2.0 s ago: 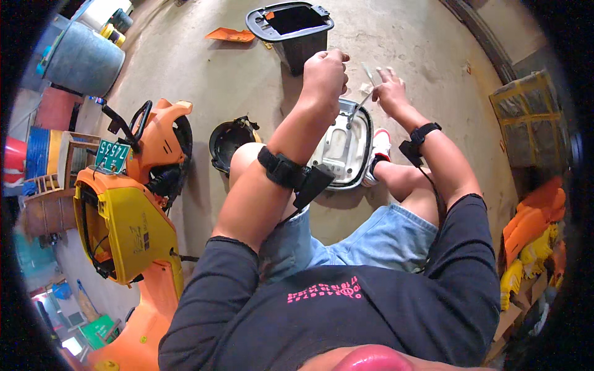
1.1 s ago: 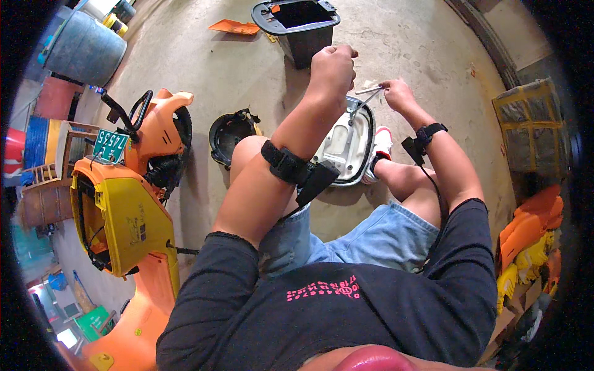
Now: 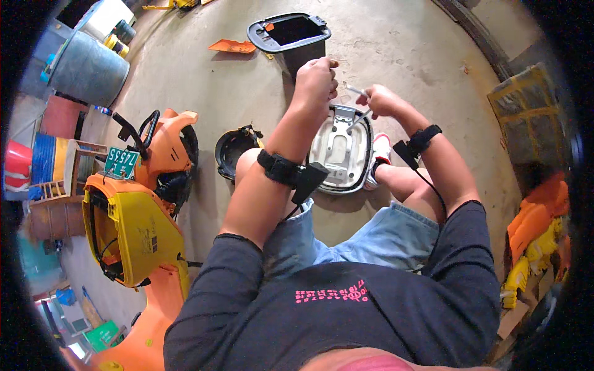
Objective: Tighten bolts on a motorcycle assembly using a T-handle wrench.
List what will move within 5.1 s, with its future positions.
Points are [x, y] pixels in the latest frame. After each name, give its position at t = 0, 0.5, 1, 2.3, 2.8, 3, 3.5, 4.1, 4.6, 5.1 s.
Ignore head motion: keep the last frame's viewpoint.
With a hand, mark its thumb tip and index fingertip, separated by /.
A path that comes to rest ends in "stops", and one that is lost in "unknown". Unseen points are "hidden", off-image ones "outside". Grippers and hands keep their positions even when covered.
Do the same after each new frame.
metal T-handle wrench: [367, 106] [406, 106] [440, 102] [436, 92] [447, 102] [446, 101] [442, 100] [438, 99] stops
left hand: [329, 62]/[336, 65] [327, 78]/[332, 81] [337, 127]/[338, 121] [332, 119]/[330, 119] [341, 122]/[338, 123] [342, 121]/[340, 122] [342, 120]/[339, 122] [346, 121]/[343, 123] [345, 123]/[341, 125] [341, 125]/[337, 127]
right hand: [366, 102]/[358, 102] [406, 81]/[399, 82] [454, 90]/[447, 86] [443, 86]/[429, 83] [453, 88]/[448, 91] [451, 88]/[446, 91] [445, 85]/[442, 90] [442, 84]/[438, 89] stops

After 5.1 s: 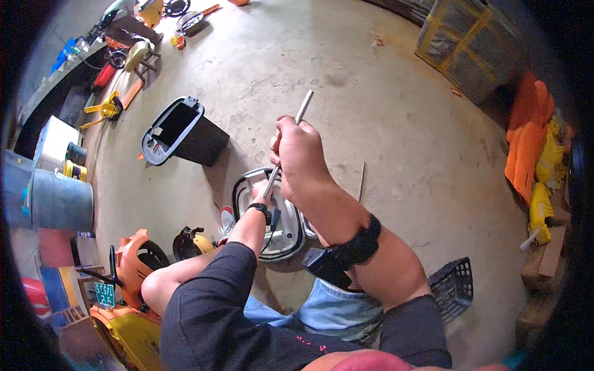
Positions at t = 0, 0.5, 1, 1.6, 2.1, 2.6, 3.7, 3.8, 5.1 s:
metal T-handle wrench: [287, 144] [290, 143] [294, 140] [296, 139] [300, 140] [299, 141] [281, 146] [277, 148] [239, 173]
left hand: [266, 186]/[265, 188] [267, 185]/[266, 188] [269, 179]/[268, 183] [266, 179]/[265, 183] [270, 179]/[269, 184] [264, 180]/[264, 186] [221, 169]/[220, 172] [213, 165]/[212, 167] [144, 163]/[146, 165]
right hand: [281, 120]/[281, 127] [285, 119]/[287, 126] [290, 117]/[291, 124] [294, 115]/[292, 124] [301, 115]/[292, 120] [297, 114]/[293, 122] [271, 123]/[273, 130] [267, 125]/[270, 132] [225, 169]/[228, 172]

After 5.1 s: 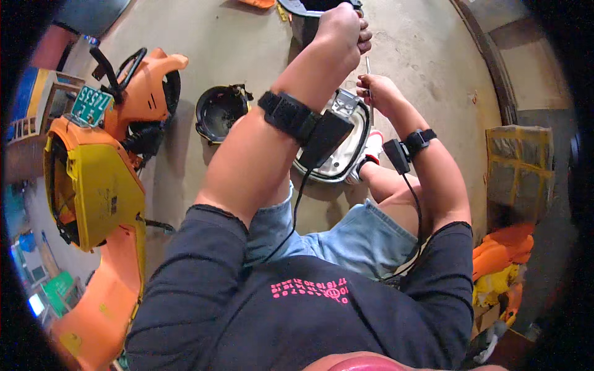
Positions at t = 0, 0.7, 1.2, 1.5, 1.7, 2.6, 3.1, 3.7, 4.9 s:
left hand: [351, 10]/[356, 14] [362, 13]/[364, 16] [350, 8]/[352, 12] [348, 8]/[350, 11] [345, 5]/[350, 11] [350, 10]/[355, 18] [370, 21]/[375, 30] [366, 22]/[371, 29] [358, 14]/[362, 20]
right hand: [362, 78]/[358, 81] [361, 75]/[357, 77] [362, 74]/[359, 76] [362, 76]/[358, 77] [360, 76]/[355, 79] [358, 87]/[358, 92] [363, 78]/[367, 84] [337, 99]/[343, 97] [357, 89]/[361, 91]

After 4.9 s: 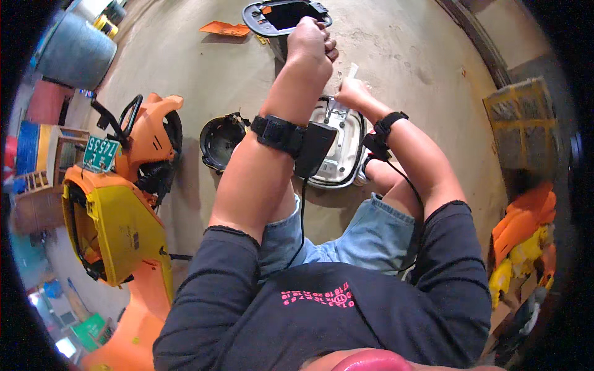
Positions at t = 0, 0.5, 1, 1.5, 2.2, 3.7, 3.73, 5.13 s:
metal T-handle wrench: [348, 85] [338, 97] [349, 86] [341, 94] [348, 94] [342, 84] [342, 85] [426, 89]
left hand: [315, 22]/[319, 26] [310, 21]/[315, 25] [313, 22]/[315, 27] [312, 23]/[316, 28] [312, 22]/[316, 28] [322, 35]/[327, 34] [322, 37]/[328, 34] [322, 116]/[320, 110]
right hand: [341, 92]/[346, 93] [340, 103]/[333, 102] [349, 96]/[341, 91] [346, 100]/[330, 92] [354, 91]/[347, 87] [342, 91]/[338, 84] [343, 92]/[339, 83] [430, 103]/[426, 100]

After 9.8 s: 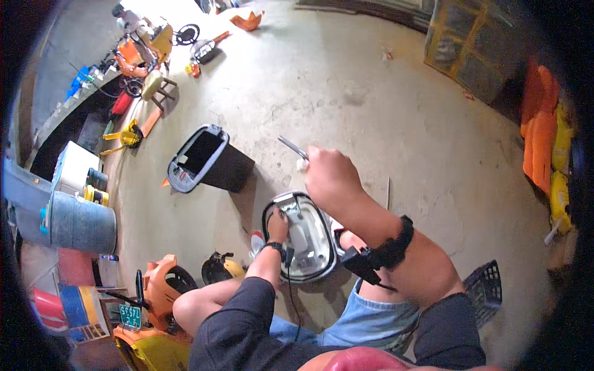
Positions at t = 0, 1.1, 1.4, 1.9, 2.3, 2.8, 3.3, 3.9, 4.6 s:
metal T-handle wrench: [306, 158] [306, 156] [306, 157] [305, 155] [308, 154] [309, 153] [308, 154] [306, 151] [306, 145]
right hand: [316, 167]/[316, 167] [311, 161]/[315, 163] [311, 162]/[314, 163] [310, 162]/[312, 163] [307, 158]/[311, 160] [308, 156]/[311, 157] [306, 156]/[310, 157] [310, 158]/[313, 158] [311, 159]/[312, 158]

